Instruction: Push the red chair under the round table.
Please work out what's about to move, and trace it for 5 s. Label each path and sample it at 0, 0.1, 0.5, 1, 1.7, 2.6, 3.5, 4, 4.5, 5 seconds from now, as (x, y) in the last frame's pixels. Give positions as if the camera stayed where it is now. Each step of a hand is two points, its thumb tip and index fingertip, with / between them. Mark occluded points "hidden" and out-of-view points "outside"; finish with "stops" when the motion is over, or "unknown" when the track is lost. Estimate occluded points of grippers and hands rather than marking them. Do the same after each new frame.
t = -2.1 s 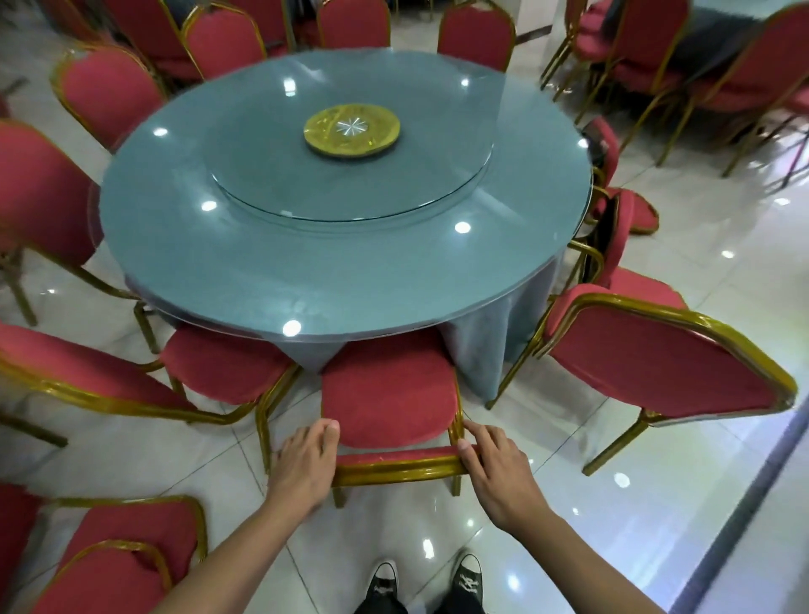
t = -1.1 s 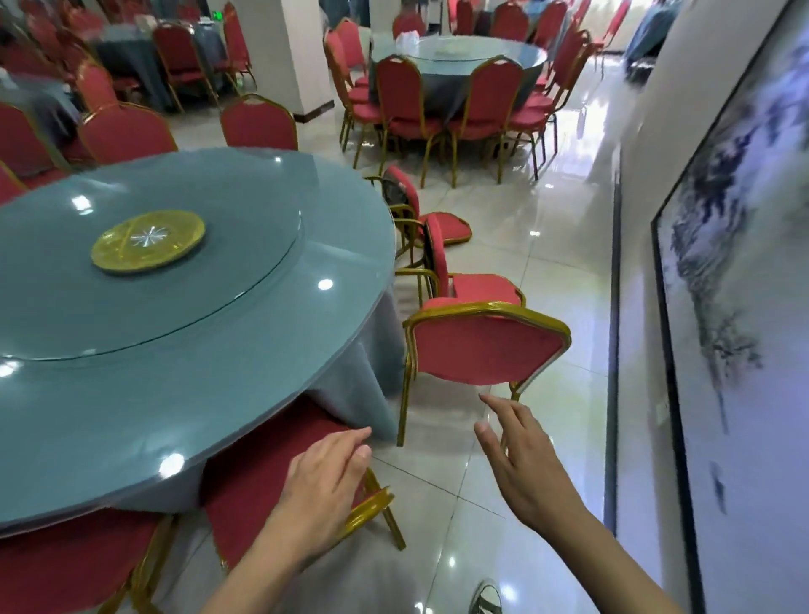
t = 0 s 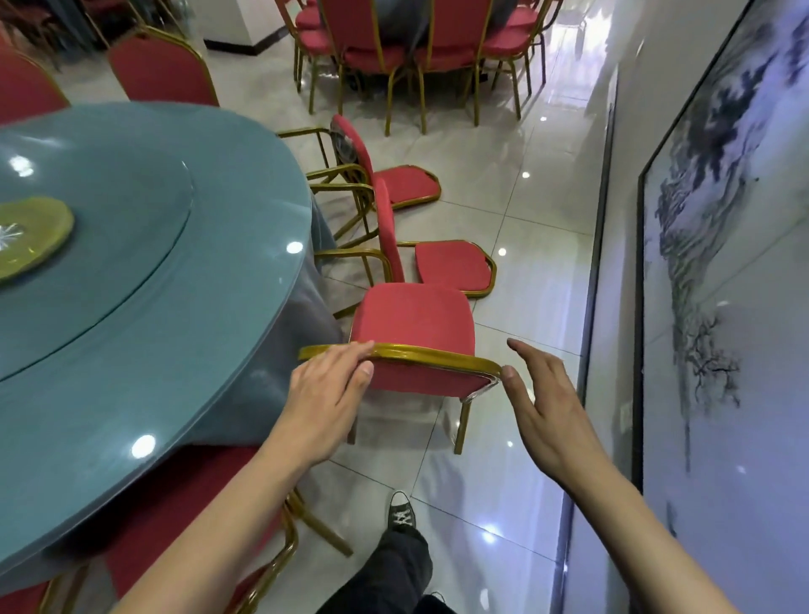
red chair with gold frame: (412, 344) (412, 344) (409, 344) (410, 344) (397, 369) (391, 390) (382, 381) (356, 364) (359, 359) (343, 350)
left hand: (365, 360)/(376, 340) (364, 341)/(370, 317) (347, 322)/(356, 313) (346, 323)/(345, 317) (354, 385)/(340, 375) (384, 421)/(367, 417) (416, 396)/(392, 394) (385, 351)/(365, 363) (406, 323)/(377, 327) (375, 302)/(343, 310)
right hand: (509, 369)/(507, 338) (485, 344)/(483, 320) (451, 331)/(452, 325) (450, 334)/(447, 332) (466, 364)/(458, 358) (491, 349)/(479, 323) (472, 284)/(460, 309) (421, 253)/(420, 272) (432, 250)/(414, 257) (399, 228)/(381, 237)

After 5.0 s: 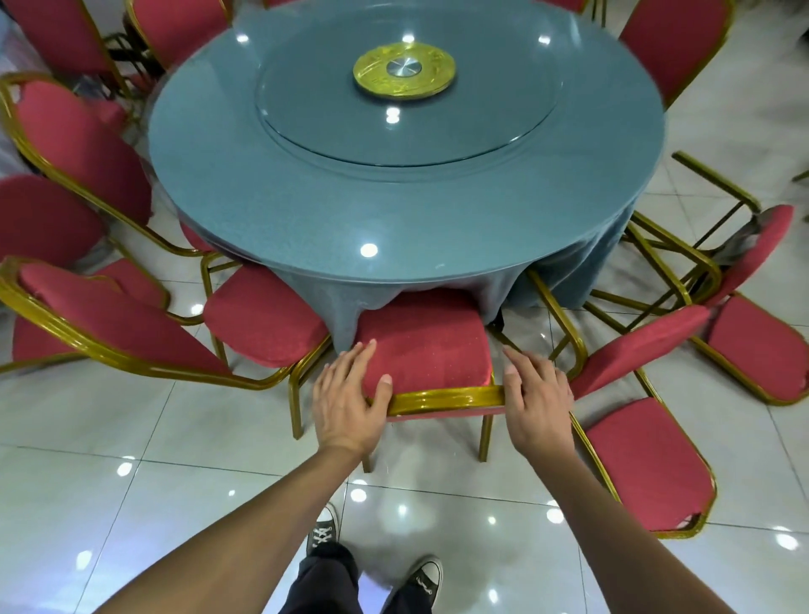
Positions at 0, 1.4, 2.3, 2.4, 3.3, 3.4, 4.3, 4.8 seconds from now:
left hand: (383, 375)/(373, 342) (490, 397)/(485, 353) outside outside outside outside outside outside
right hand: (516, 366)/(508, 347) (605, 391)/(603, 356) outside outside outside outside outside outside

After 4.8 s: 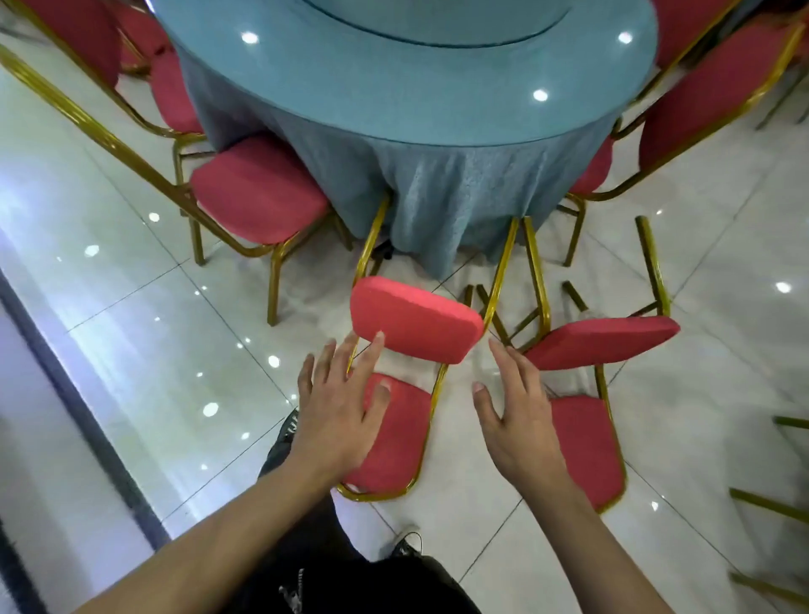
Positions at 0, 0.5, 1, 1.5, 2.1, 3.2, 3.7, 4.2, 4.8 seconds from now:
red chair with gold frame: (407, 344) (407, 344) (407, 344) (385, 407) (382, 408) (414, 367) (425, 329) (430, 293) (413, 267)
left hand: (382, 379)/(379, 331) (349, 435)/(346, 402) (348, 442)/(349, 423) (338, 445)/(342, 424) (338, 442)/(332, 417) (335, 464)/(324, 442) (364, 421)/(368, 394) (384, 328)/(377, 305) (402, 255)/(397, 239)
right hand: (479, 383)/(494, 338) (457, 429)/(470, 392) (409, 455)/(420, 433) (405, 460)/(421, 445) (400, 458)/(422, 444) (462, 455)/(481, 443) (500, 437)/(495, 420) (490, 366)/(480, 335) (499, 271)/(491, 251)

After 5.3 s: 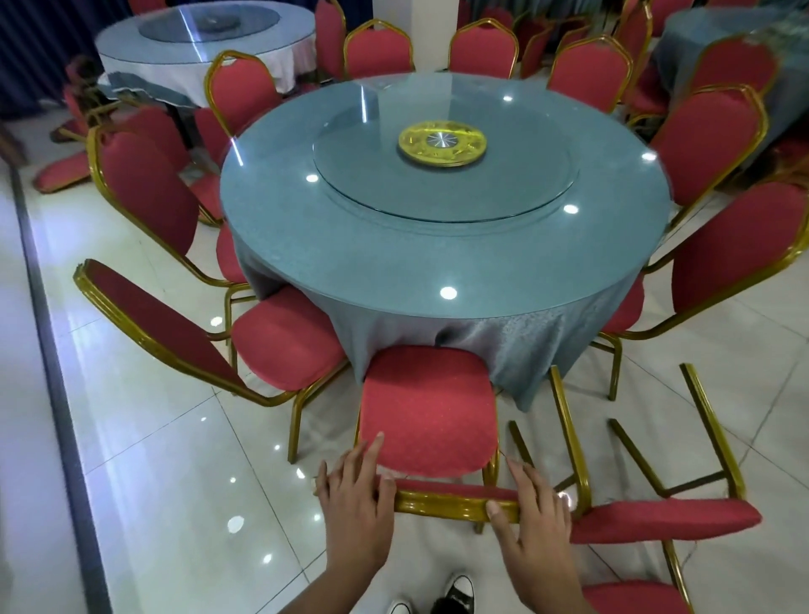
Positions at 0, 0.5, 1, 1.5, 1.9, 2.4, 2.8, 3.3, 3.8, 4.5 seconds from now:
red chair with gold frame: (427, 430) (417, 404) (411, 404) (402, 389) stops
left hand: (379, 470)/(382, 436) (355, 404)/(362, 385) (336, 397)/(344, 381) (366, 391)/(375, 370) (451, 441)/(465, 412) outside outside outside outside outside
right hand: (495, 496)/(504, 457) (463, 433)/(471, 403) (435, 432)/(447, 406) (453, 417)/(470, 383) (529, 480)/(553, 441) outside outside outside outside outside

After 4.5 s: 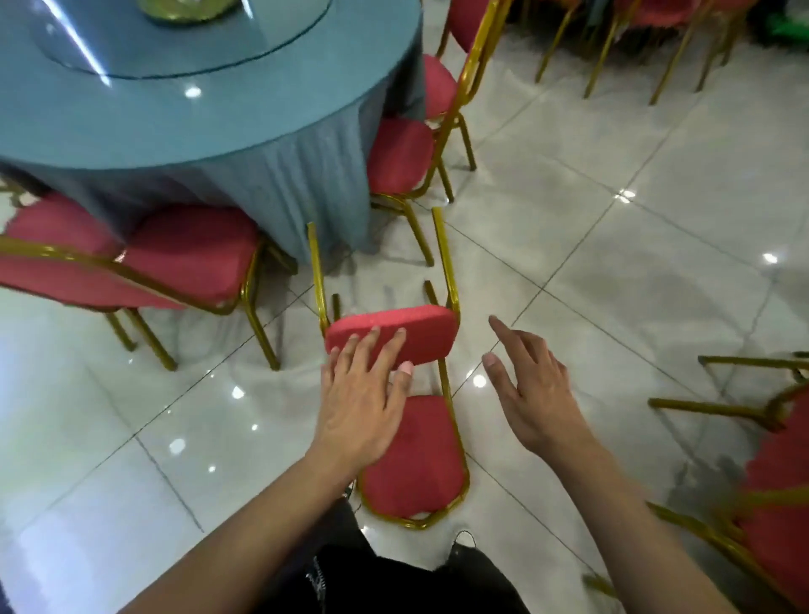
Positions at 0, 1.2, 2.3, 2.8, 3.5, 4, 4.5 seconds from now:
red chair with gold frame: (398, 367) (398, 367) (406, 417) (413, 406) (428, 364) (424, 314) (390, 267)
left hand: (401, 363)/(398, 327) (396, 483)/(385, 465) (390, 486)/(371, 464) (393, 494)/(365, 478) (439, 463)/(417, 430) (400, 376)/(381, 355) (407, 321)/(386, 308)
right hand: (491, 355)/(493, 316) (451, 470)/(452, 447) (448, 468)/(456, 443) (470, 459)/(479, 434) (500, 379)/(505, 382) (502, 353)/(494, 326) (493, 277)/(483, 260)

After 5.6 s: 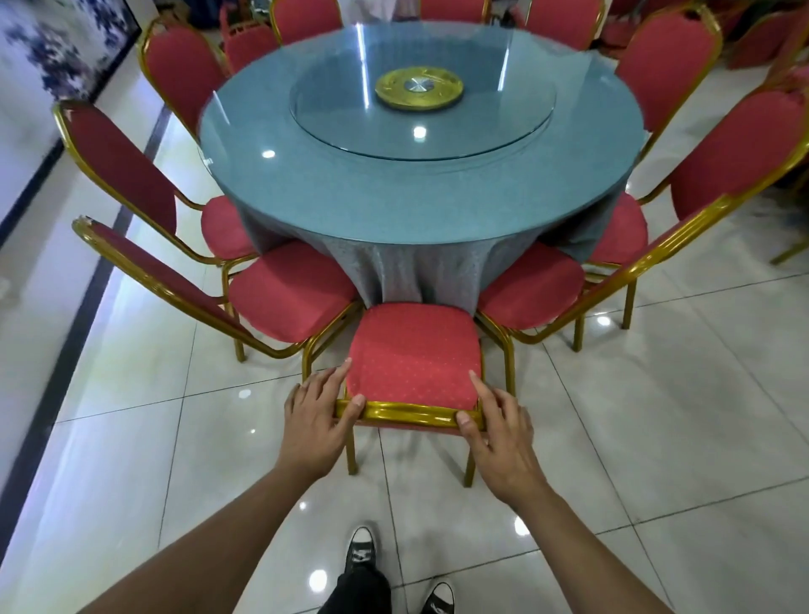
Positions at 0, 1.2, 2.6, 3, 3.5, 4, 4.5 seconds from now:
red chair with gold frame: (415, 373) (404, 310) (418, 339) (418, 339) (418, 339) hidden hidden
left hand: (357, 395)/(348, 362) (357, 318)/(348, 299) (484, 97)/(488, 87) (691, 28)/(673, 27) outside outside outside
right hand: (466, 415)/(475, 373) (452, 329)/(456, 309) (556, 102)/(573, 77) (788, 50)/(796, 24) outside outside outside

